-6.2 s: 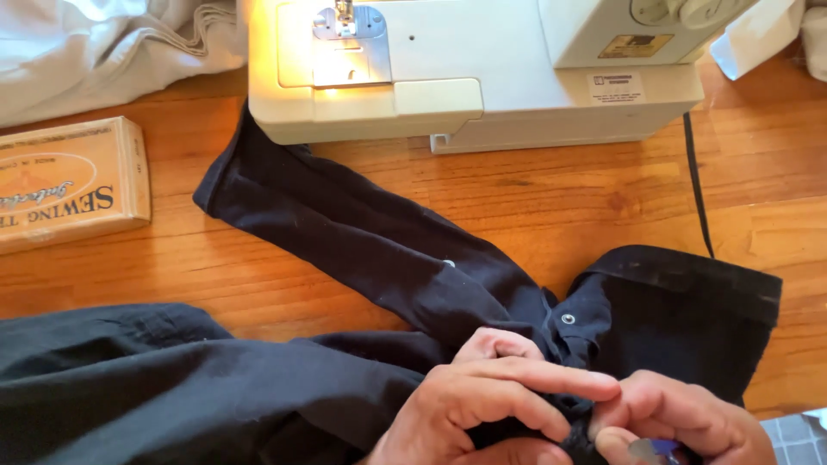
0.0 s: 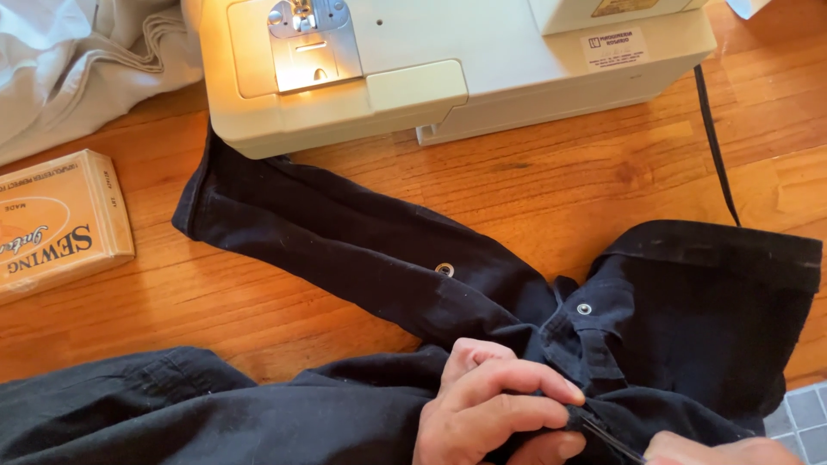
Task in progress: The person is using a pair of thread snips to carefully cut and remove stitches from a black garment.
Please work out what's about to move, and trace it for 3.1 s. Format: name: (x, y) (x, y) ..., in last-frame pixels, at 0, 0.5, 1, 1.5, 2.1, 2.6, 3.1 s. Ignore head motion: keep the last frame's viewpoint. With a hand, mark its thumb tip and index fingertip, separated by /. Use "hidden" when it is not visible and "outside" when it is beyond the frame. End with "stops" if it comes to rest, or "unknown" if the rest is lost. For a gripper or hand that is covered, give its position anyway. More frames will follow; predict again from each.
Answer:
black garment: (433, 375) (434, 374) (435, 387) (434, 390) (420, 395) (414, 358) (415, 349)
blue-handled thread snips: hidden (672, 437) (685, 412) (702, 427) (722, 376) (733, 316) hidden
left hand: (590, 436)/(564, 428) (582, 443)/(569, 433) outside/(576, 464) (554, 429)/(548, 435) (554, 433)/(551, 443) (563, 420)/(562, 411) (567, 424)/(549, 410)

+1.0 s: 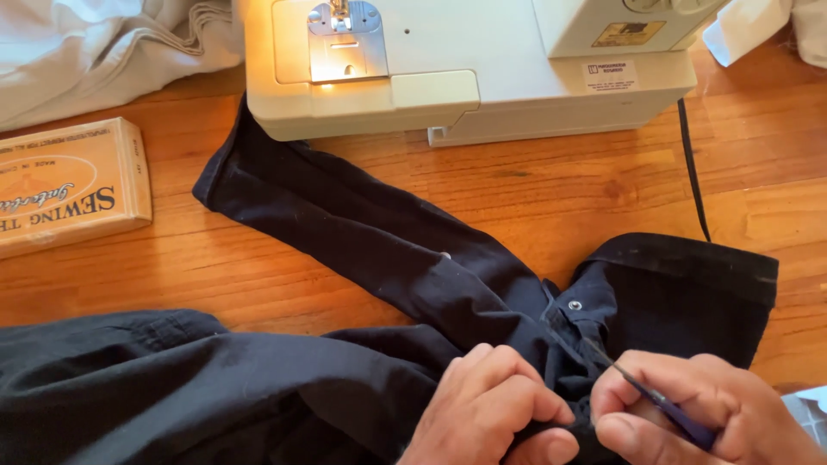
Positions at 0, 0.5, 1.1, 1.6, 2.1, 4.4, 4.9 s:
black garment: (433, 362) (435, 358) (424, 356) (428, 309) (417, 324) (431, 374) (401, 368)
blue-handled thread snips: (659, 400) (674, 423) (693, 364) (705, 300) hidden (804, 274) (791, 454)
left hand: (577, 437)/(561, 426) (543, 396)/(537, 404) (545, 392)/(541, 404) (557, 365)/(556, 363) (559, 375)/(542, 369) (532, 456)/(554, 458) (572, 462)/(565, 430)
right hand: (598, 426)/(619, 439) (628, 430)/(609, 408) (656, 380)/(640, 390) (665, 295)/(603, 267) (635, 403)/(656, 373) (724, 234)/(727, 249) (674, 403)/(666, 381)

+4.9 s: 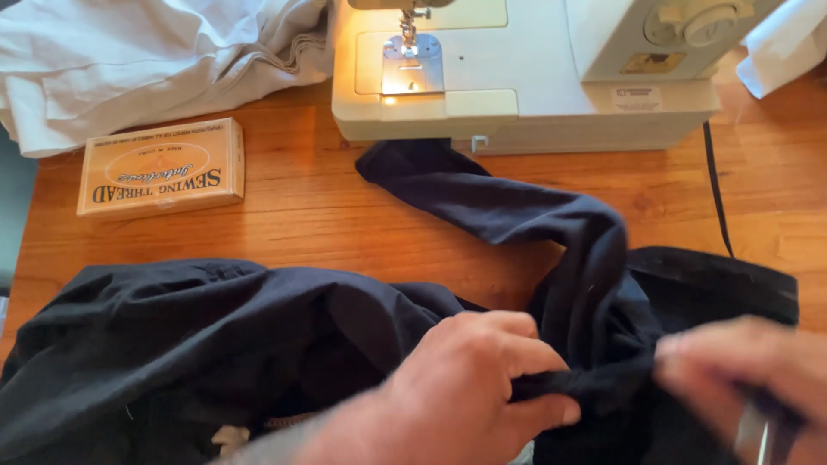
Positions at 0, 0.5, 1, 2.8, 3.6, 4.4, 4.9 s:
black garment: (433, 329) (435, 311) (443, 317) (455, 321) (453, 329) (455, 329) (458, 324)
blue-handled thread snips: (768, 416) (750, 367) hidden hidden (718, 394) hidden hidden
left hand: (572, 411)/(569, 388) (559, 364)/(570, 353) (564, 359)/(570, 395) (596, 375)/(573, 372) (584, 372)/(577, 390) (588, 378)/(575, 378) (604, 364)/(577, 399)
right hand: (669, 375)/(661, 354) (658, 336)/(652, 320) (637, 413)/(626, 362) (670, 408)/(641, 427) (618, 386)/(619, 399) (620, 420)/(608, 408) (628, 395)/(645, 420)

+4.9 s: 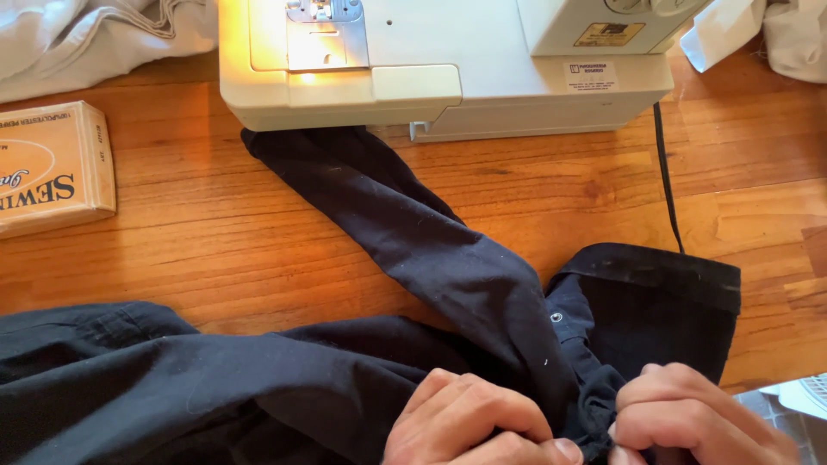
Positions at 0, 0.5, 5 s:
black garment: (407, 359) (411, 360) (416, 376)
left hand: (586, 418)/outside (594, 450)/(568, 432) outside
right hand: (601, 426)/(620, 454) (602, 443)/(613, 452) outside/(591, 414)

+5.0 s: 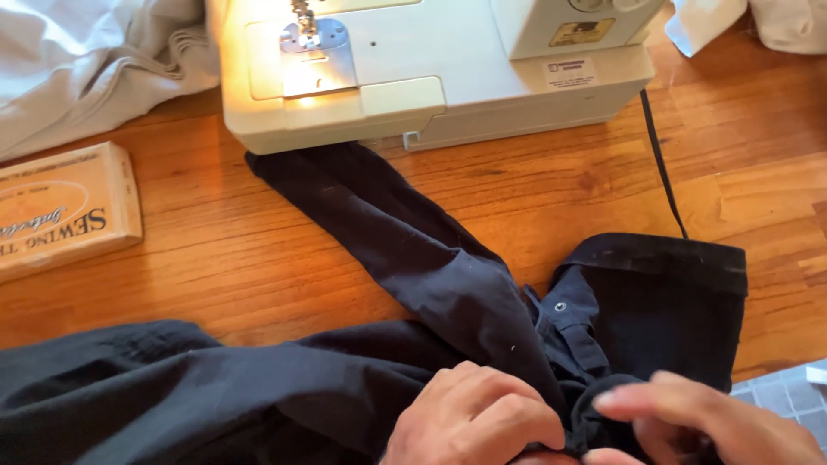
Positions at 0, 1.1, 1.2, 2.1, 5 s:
black garment: (413, 366) (398, 340) (396, 336) (382, 315) (384, 314)
left hand: (579, 440)/(556, 438) (541, 392)/(479, 347) (536, 383)/(475, 339) (512, 354)/(474, 328) (524, 344)/(521, 360)
right hand: (584, 449)/(585, 394) (576, 426)/(571, 395) (561, 401)/(563, 376) (562, 373)/(580, 371) (668, 364)/(653, 358)

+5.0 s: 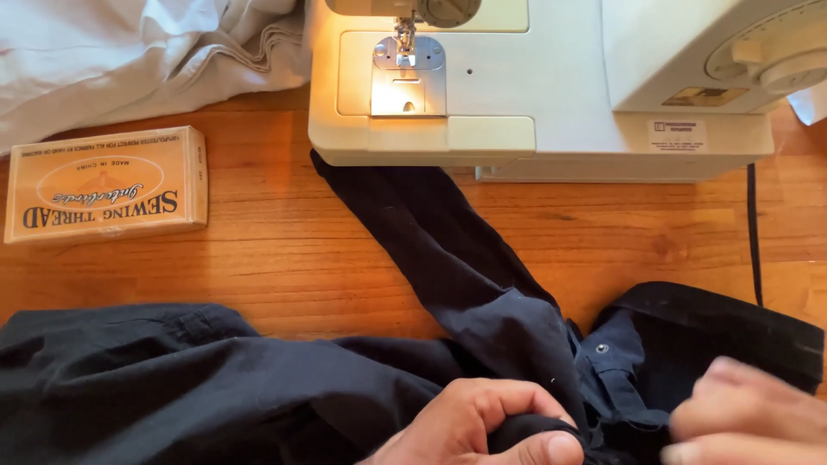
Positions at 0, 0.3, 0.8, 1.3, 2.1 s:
blue-handled thread snips: hidden hidden outside (629, 464) (617, 449)
left hand: (581, 443)/(571, 453) outside/(578, 445) outside/(589, 459) outside/(584, 456) (569, 461)/(593, 444)
right hand: outside/(703, 462) (682, 448)/(652, 426) (640, 452)/(633, 424) (621, 431)/(692, 433) (623, 414)/(653, 401)

